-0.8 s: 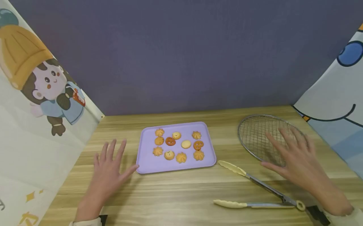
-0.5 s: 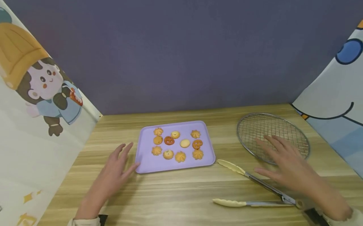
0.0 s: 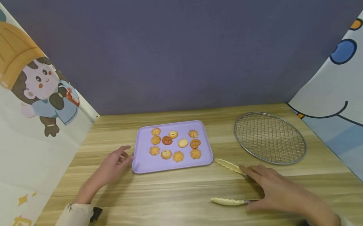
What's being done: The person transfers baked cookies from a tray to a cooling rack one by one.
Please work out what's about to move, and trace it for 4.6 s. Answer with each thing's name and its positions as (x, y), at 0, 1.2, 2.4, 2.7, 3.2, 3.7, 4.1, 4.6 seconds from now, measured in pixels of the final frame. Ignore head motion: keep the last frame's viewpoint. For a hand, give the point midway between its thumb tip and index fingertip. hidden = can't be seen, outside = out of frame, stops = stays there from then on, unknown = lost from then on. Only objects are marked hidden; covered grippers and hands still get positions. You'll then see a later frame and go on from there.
metal tongs with cream tips: (254, 190) (250, 189) (236, 156) (229, 147) (221, 138) (217, 134) (216, 135) (214, 134)
right hand: (245, 186) (246, 186) (234, 156) (228, 147) (219, 139) (215, 136) (214, 137) (212, 136)

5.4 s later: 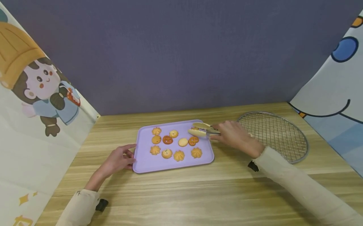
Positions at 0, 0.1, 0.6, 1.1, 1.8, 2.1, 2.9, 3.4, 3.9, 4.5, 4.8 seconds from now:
metal tongs with cream tips: (216, 132) (216, 132) (221, 132) (233, 133) (252, 134) (262, 133) (272, 135) (272, 135) (273, 135) (264, 135) (256, 137)
golden flower-shaped cookie: (195, 129) (195, 129) (198, 127) (208, 126) (227, 126) (235, 123) (248, 126) (248, 127) (247, 130) stops
right hand: (213, 134) (213, 134) (218, 133) (231, 134) (250, 137) (260, 135) (271, 136) (271, 138) (272, 137) (262, 137) (255, 139)

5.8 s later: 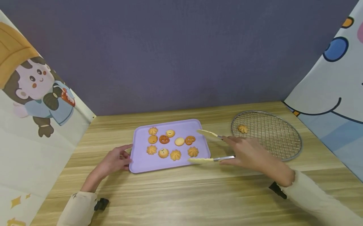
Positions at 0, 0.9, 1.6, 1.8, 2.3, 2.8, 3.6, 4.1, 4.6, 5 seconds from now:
metal tongs with cream tips: (223, 149) (220, 152) (220, 152) (220, 152) (225, 149) (238, 148) (261, 135) (267, 129) (270, 125) (270, 126)
golden flower-shaped cookie: (193, 152) (195, 148) (195, 148) (194, 147) (197, 144) (208, 141) (233, 126) (243, 120) (247, 117) (248, 117)
right hand: (224, 151) (222, 157) (223, 159) (223, 158) (225, 153) (238, 151) (260, 138) (268, 130) (270, 127) (272, 128)

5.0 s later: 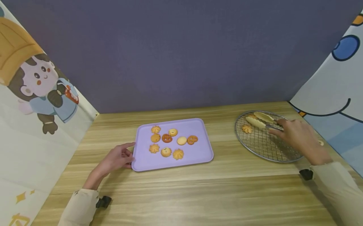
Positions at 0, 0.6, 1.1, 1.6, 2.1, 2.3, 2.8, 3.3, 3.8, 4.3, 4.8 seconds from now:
metal tongs with cream tips: (275, 127) (275, 125) (265, 125) (254, 128) (239, 139) (232, 140) (220, 143) (216, 144) (216, 144) (218, 145) (225, 146)
right hand: (277, 129) (276, 127) (265, 127) (253, 129) (237, 140) (231, 142) (218, 145) (213, 145) (214, 145) (216, 147) (223, 147)

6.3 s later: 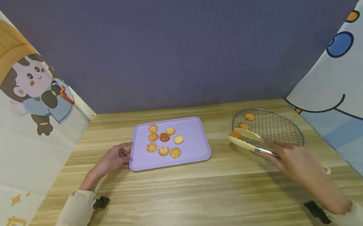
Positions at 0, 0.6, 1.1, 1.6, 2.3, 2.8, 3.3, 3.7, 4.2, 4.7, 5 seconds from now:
metal tongs with cream tips: (266, 148) (281, 150) (281, 150) (282, 150) (268, 147) (246, 148) (220, 151) (208, 153) (203, 153) stops
brown pretzel-shaped cookie: (235, 135) (251, 136) stops
right hand: (265, 149) (279, 150) (280, 150) (280, 150) (266, 149) (244, 149) (217, 152) (205, 157) (200, 156) stops

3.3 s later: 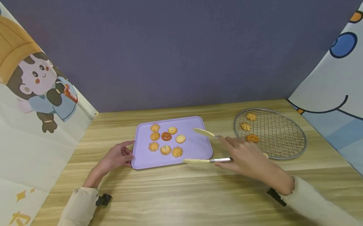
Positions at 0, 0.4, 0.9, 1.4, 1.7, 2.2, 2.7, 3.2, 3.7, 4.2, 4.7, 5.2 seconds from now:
metal tongs with cream tips: (222, 150) (210, 152) (204, 152) (204, 152) (205, 150) (214, 151) (225, 151) (247, 151) (263, 141) (279, 134) (293, 133) (295, 134)
golden flower-shaped cookie: (178, 152) (178, 152) (178, 152) (178, 150) (179, 149) (185, 149) (195, 146) (214, 141) (231, 129) (249, 120) (267, 118) (271, 119)
right hand: (219, 151) (207, 156) (201, 155) (201, 153) (203, 152) (212, 154) (223, 153) (243, 152) (262, 144) (278, 136) (293, 133) (296, 135)

